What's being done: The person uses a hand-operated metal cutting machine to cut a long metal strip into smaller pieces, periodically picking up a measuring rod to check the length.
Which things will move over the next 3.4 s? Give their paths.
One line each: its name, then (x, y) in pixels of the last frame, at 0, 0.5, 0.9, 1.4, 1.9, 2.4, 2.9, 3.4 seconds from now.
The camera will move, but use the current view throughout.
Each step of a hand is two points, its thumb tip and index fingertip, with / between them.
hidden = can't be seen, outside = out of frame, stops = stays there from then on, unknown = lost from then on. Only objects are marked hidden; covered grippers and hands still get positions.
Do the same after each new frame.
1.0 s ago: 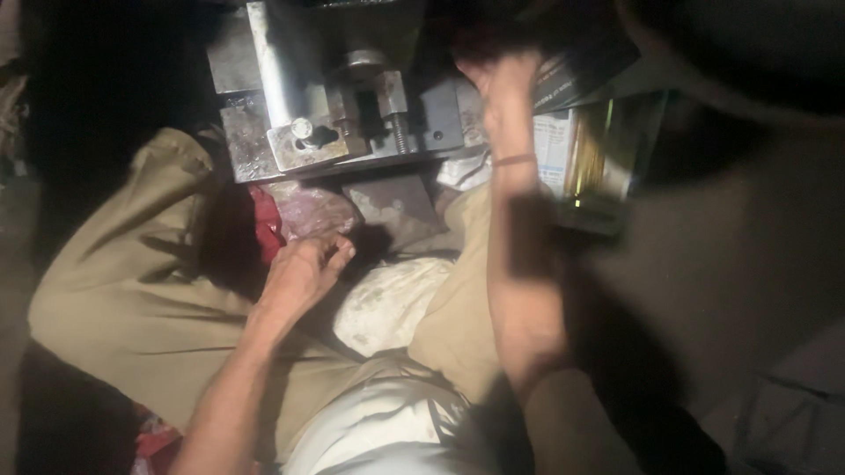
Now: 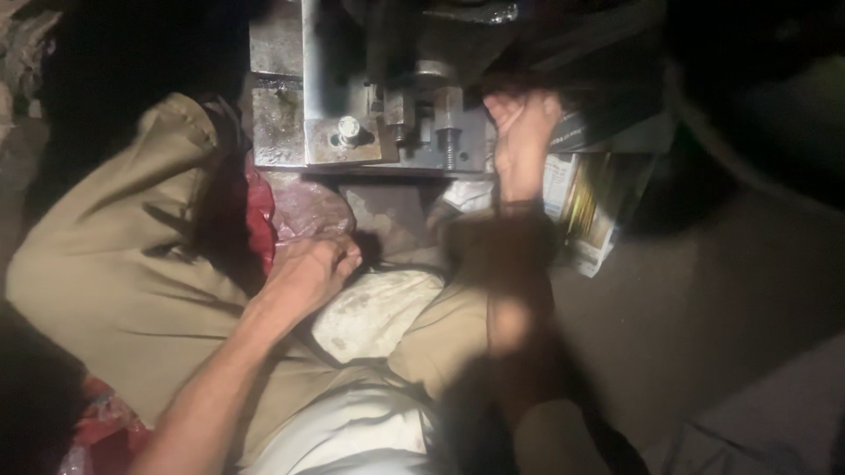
long dark metal strip: (581, 82) (582, 81) (584, 82) (595, 79) (595, 85) (599, 87) (594, 88) (605, 83)
left hand: (355, 257)/(352, 254) (358, 258)/(357, 255) (355, 259)/(358, 255) (354, 263)/(363, 261) (284, 207)/(285, 197) (348, 76)/(304, 20) (359, 74)/(361, 51) (350, 88)/(330, 34)
right hand: (533, 85)/(531, 91) (550, 87)/(538, 75) (551, 91)/(545, 83) (557, 88)/(550, 78) (573, 96)/(566, 79) (571, 100)/(569, 103) (579, 84)/(569, 79) (588, 93)/(577, 92)

